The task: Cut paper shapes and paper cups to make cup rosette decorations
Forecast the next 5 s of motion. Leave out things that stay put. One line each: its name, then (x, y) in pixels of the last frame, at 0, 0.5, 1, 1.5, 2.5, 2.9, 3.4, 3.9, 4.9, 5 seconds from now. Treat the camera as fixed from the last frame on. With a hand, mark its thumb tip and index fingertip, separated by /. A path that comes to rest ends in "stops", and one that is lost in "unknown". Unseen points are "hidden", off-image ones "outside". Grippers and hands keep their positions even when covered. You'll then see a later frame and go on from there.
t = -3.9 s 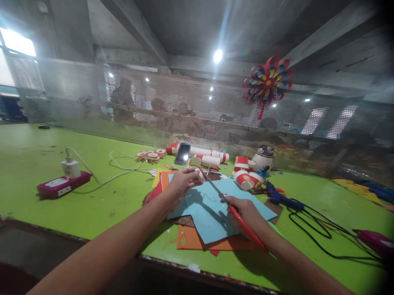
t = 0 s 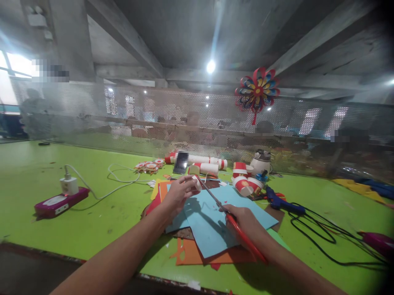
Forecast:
right hand: (230, 219)/(219, 214) (230, 218)/(220, 214) (229, 217)/(220, 215) (229, 217)/(220, 214) (230, 219)/(220, 214) (227, 219)/(219, 213) (225, 218)/(220, 215) (222, 216)/(219, 215) stops

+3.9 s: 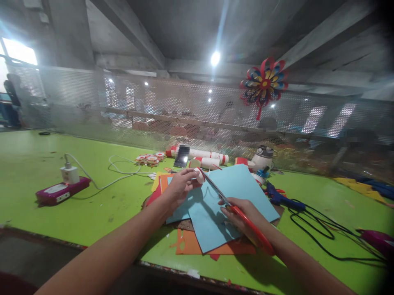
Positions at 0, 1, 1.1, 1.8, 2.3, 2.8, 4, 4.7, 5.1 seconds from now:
right hand: (223, 209)/(219, 209) (224, 209)/(218, 205) (224, 209)/(218, 206) (226, 214)/(219, 209) (226, 213)/(218, 206) (228, 213)/(220, 208) stops

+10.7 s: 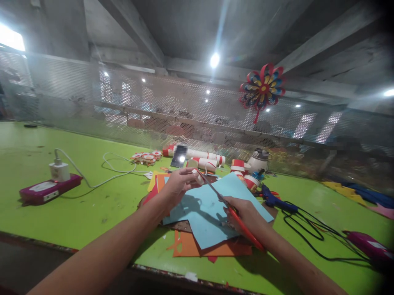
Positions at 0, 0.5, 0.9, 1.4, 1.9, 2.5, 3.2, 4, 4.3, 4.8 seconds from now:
small red-and-white paper cup piece: (197, 175) (197, 175) (199, 175) (207, 166) (203, 171) stops
left hand: (201, 175)/(199, 172) (201, 173)/(201, 172) (202, 170)/(201, 167) (209, 162)/(207, 160) (205, 167)/(203, 163) (205, 163)/(205, 161) (206, 164)/(201, 161) stops
right hand: (225, 218)/(223, 211) (226, 215)/(218, 204) (227, 210)/(219, 209) (231, 207)/(225, 206) (229, 210)/(225, 211) (224, 205)/(219, 203) (223, 200)/(221, 206) (224, 202)/(220, 202) stops

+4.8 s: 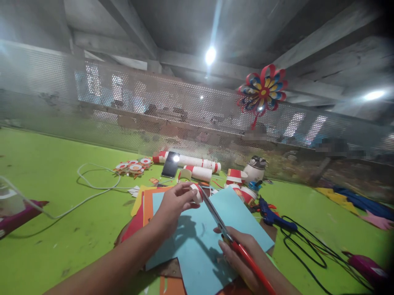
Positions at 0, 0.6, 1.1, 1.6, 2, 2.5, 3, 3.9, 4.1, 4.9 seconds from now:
right hand: (221, 242)/(214, 236) (221, 242)/(218, 247) (220, 241)/(215, 240) (231, 242)/(223, 222) (232, 245)/(227, 224) (233, 245)/(227, 225) (231, 243)/(222, 224) stops

